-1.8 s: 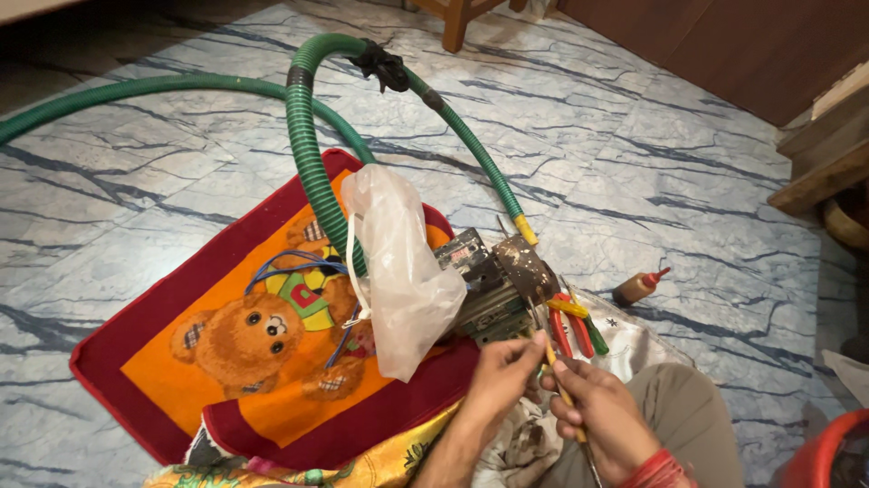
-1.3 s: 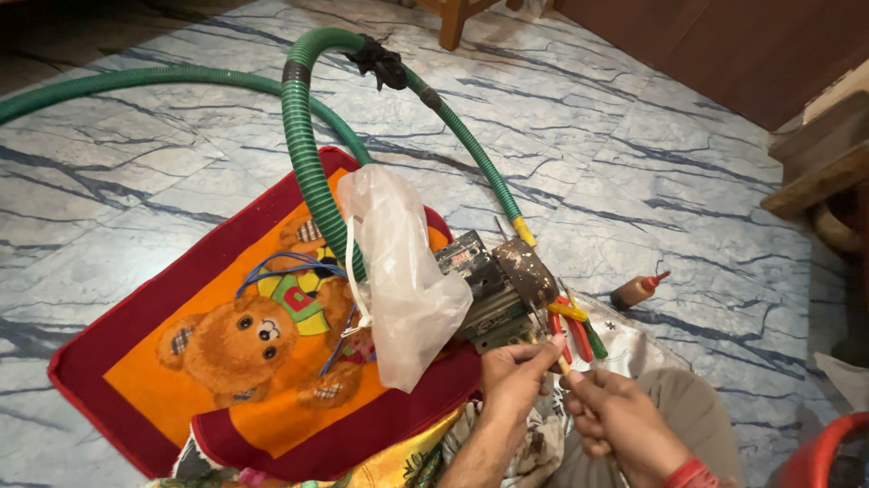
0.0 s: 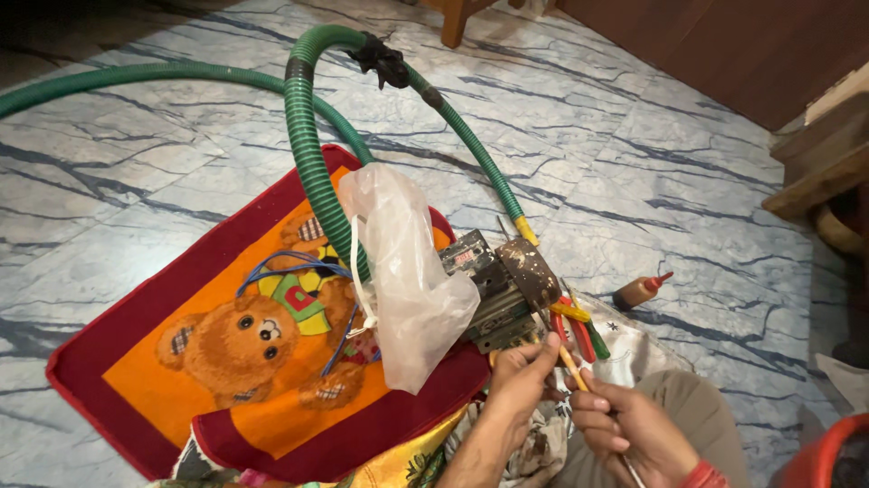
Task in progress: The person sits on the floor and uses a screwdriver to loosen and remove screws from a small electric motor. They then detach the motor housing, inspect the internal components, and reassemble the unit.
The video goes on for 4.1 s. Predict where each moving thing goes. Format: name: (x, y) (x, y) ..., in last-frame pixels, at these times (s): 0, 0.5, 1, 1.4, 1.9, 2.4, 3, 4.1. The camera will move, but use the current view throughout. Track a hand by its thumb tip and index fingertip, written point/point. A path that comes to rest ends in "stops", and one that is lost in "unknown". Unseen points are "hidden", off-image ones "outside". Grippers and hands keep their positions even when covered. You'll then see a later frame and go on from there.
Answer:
thin wooden-handled brush tool: (576, 374) (573, 369) (570, 355) (561, 351) (581, 363) (614, 345) (550, 261) hidden
electric pump motor with green hoses and plastic cover: (494, 289) (494, 289) (494, 289) (494, 289) (494, 289) (494, 289) (503, 280) (532, 274)
left hand: (554, 336)/(573, 353) (562, 342)/(547, 362) (495, 320)/(466, 224) (494, 303)/(469, 237) (495, 301)/(471, 237) (494, 300)/(469, 233) (493, 298)/(471, 230) (552, 310)/(530, 229)
right hand: (585, 372)/(592, 396) (573, 378)/(571, 392) (579, 364)/(585, 372) (572, 361)/(566, 386) (595, 356)/(586, 364) (600, 347)/(604, 360) (540, 277)/(533, 254) (554, 241)/(537, 247)

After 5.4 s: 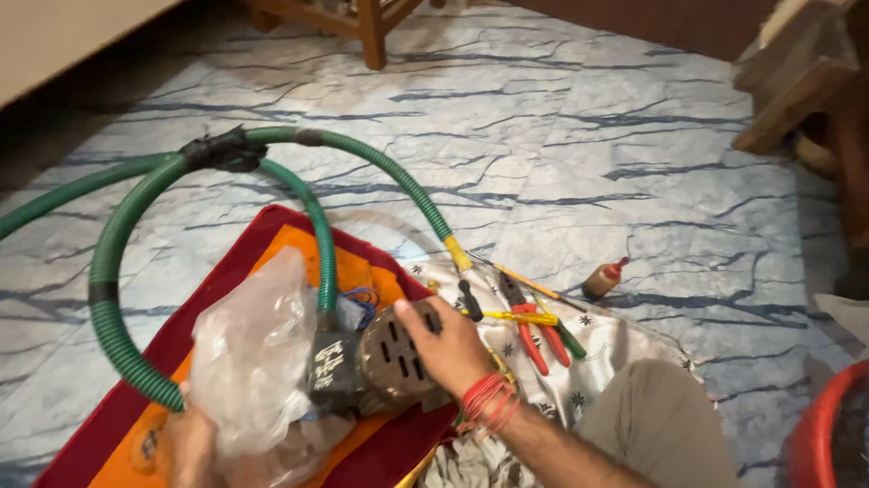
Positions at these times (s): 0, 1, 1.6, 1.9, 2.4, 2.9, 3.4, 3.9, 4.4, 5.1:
electric pump motor with green hoses and plastic cover: (369, 363) (327, 394) (367, 375) (379, 375) (391, 364) (392, 354) (388, 357) (377, 364) stops
left hand: (199, 380)/(210, 399) (348, 345)/(322, 332) (343, 350)/(346, 334) (352, 347)/(360, 330) (454, 407)/(371, 312) (430, 396)/(382, 300) (413, 406)/(372, 311) (388, 340)/(339, 335) (445, 383)/(394, 306) (440, 386)/(356, 336)
right hand: (405, 307)/(414, 316) (377, 327)/(397, 321) (445, 319)/(438, 324) (451, 341)/(433, 332) (452, 356)/(434, 322) (429, 346)/(412, 313) (426, 344)/(409, 321) (417, 338)/(398, 333) (415, 343)/(401, 347) (420, 340)/(405, 344)

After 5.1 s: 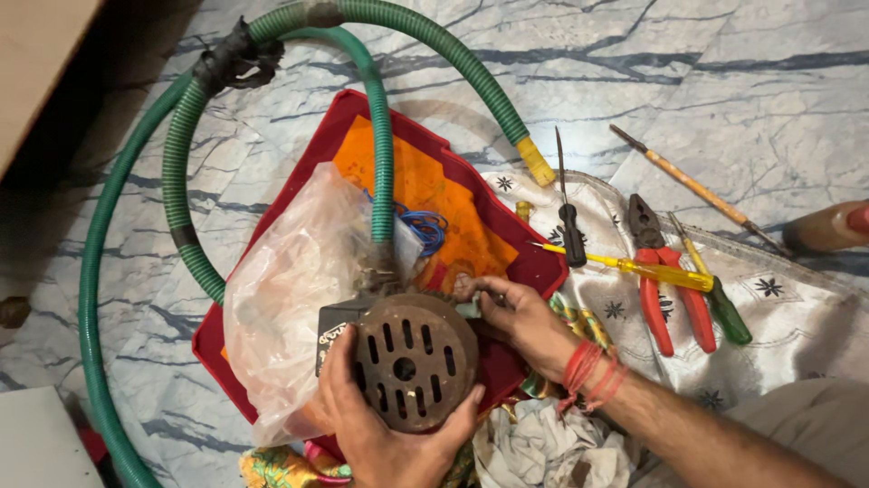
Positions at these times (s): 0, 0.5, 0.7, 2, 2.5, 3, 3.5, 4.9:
electric pump motor with green hoses and plastic cover: (403, 348) (350, 358) (330, 350) (345, 337) (350, 341) (342, 360) stops
left hand: (471, 392)/(342, 332) (382, 422)/(262, 335) (329, 404)/(220, 328) (349, 393)/(315, 290) (382, 396)/(350, 304) (263, 418)/(193, 349) (172, 416)/(224, 357) (172, 370)/(213, 342)
right hand: (480, 297)/(464, 298) (449, 317)/(438, 318) (419, 312)/(416, 316) (409, 304)/(407, 306) (411, 311)/(406, 309) (504, 316)/(499, 293) (580, 375)/(576, 342) (379, 383)/(348, 307)

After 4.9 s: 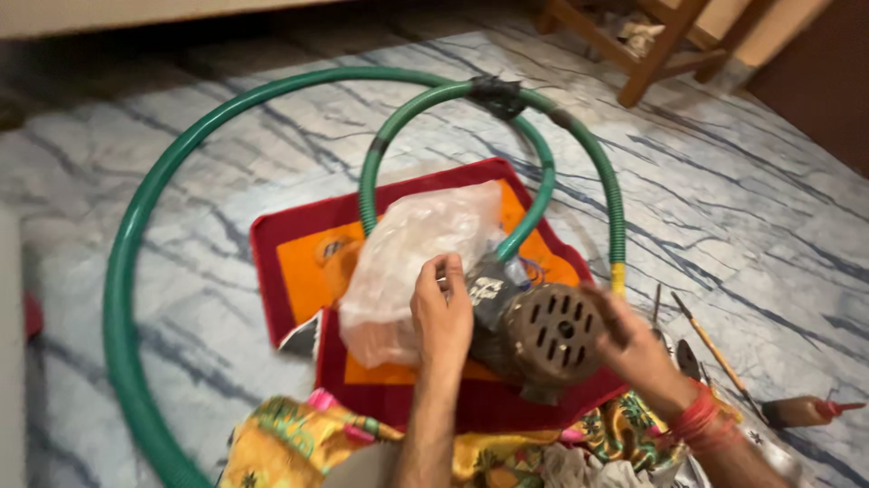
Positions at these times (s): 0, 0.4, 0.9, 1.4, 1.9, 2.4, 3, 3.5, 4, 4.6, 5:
electric pump motor with green hoses and plastic cover: (532, 329) (527, 326) (522, 322) (510, 335) (532, 309) (520, 344) (518, 358) (522, 359) (557, 327) (565, 325) (569, 324)
left hand: (454, 256)/(450, 257) (514, 245)/(473, 266) (498, 260)/(481, 261) (498, 267)/(494, 255) (490, 268)/(484, 260) (473, 270)/(472, 271) (422, 302)/(395, 318) (431, 309)/(424, 326) (517, 294)/(443, 319) (522, 299)/(454, 325) (522, 301)/(451, 321)
right hand: (586, 335)/(581, 282) (619, 307)/(597, 287) (579, 354)/(572, 320) (583, 395)/(556, 374) (605, 364)/(582, 361) (582, 363)/(566, 365) (572, 372)/(558, 369) (578, 361)/(562, 354) (602, 313)/(587, 310) (582, 384)/(640, 335) (595, 387)/(641, 337)

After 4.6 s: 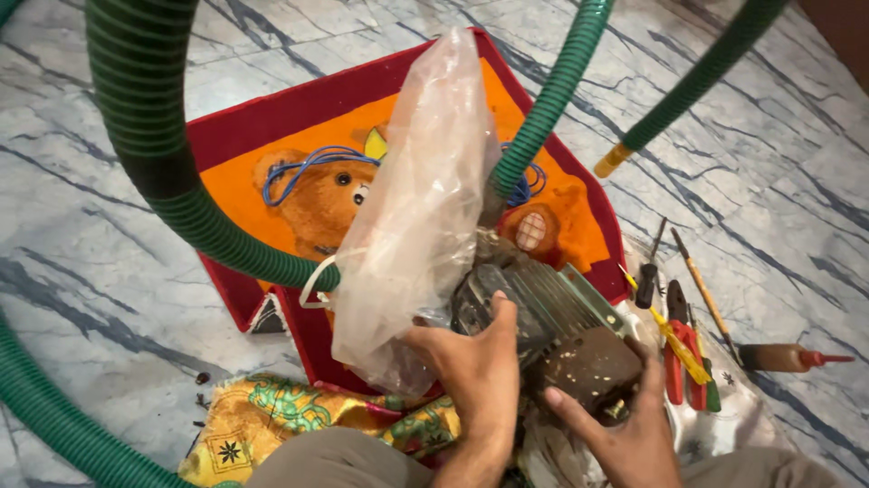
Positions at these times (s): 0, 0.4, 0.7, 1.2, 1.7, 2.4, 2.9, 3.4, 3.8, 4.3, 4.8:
electric pump motor with green hoses and plastic cover: (540, 314) (541, 312) (543, 312) (545, 312) (544, 310) (546, 307) (532, 301) (533, 308) (500, 306) (493, 298) (512, 304)
left hand: (499, 289)/(401, 309) (499, 292)/(397, 305) (500, 292)/(392, 301) (501, 295)/(410, 304) (500, 292)/(401, 303) (496, 282)/(397, 305) (482, 272)/(391, 290) (490, 280)/(438, 255) (467, 323)/(427, 306) (457, 318)/(405, 296) (477, 320)/(421, 288)
right hand: (554, 395)/(631, 340) (568, 400)/(630, 342) (573, 402)/(635, 343) (570, 404)/(639, 344) (562, 401)/(632, 340) (565, 401)/(645, 333) (575, 454)/(679, 375) outside/(719, 427) outside/(760, 459) (831, 406)/(830, 395) (666, 369)/(720, 340)

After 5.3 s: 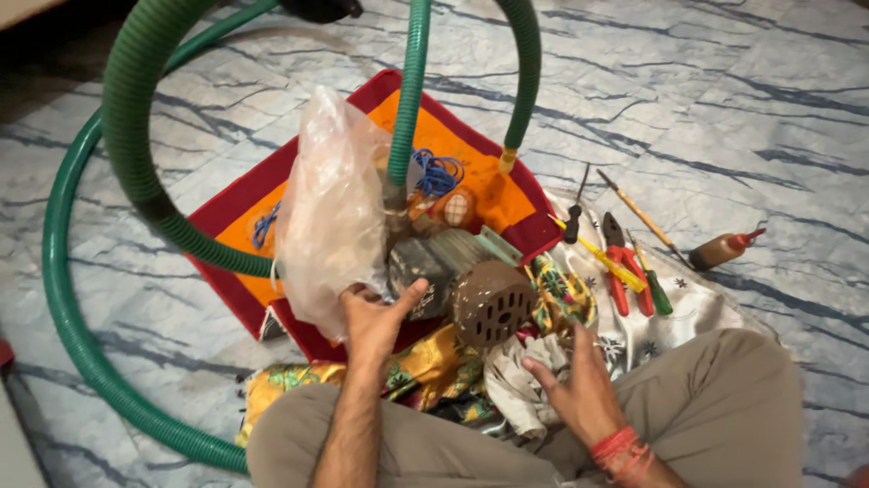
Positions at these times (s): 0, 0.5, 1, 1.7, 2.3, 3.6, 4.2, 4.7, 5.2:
electric pump motor with green hoses and plastic cover: (448, 271) (446, 278) (442, 276) (426, 271) (432, 265) (407, 283) stops
crumpled stained white rag: (523, 382) (591, 348) (580, 340) (479, 354) stops
small dark screw: hidden hidden hidden hidden hidden (367, 275) (483, 320) (491, 321) (498, 320)
left hand: (421, 286)/(367, 280) (418, 280)/(361, 267) (420, 276)/(354, 260) (383, 278)/(386, 274) (238, 317)/(232, 312) (368, 273)/(369, 265) (477, 326)/(477, 318) (479, 332)/(488, 317) (484, 331)/(490, 318)
right hand: (526, 361)/(574, 314) (600, 343)/(612, 309) (580, 326)/(617, 275) (390, 296)/(364, 243) (377, 287)/(376, 254) (400, 328)/(411, 275) (494, 340)/(489, 320) (504, 331)/(497, 315) (515, 329)/(509, 314)

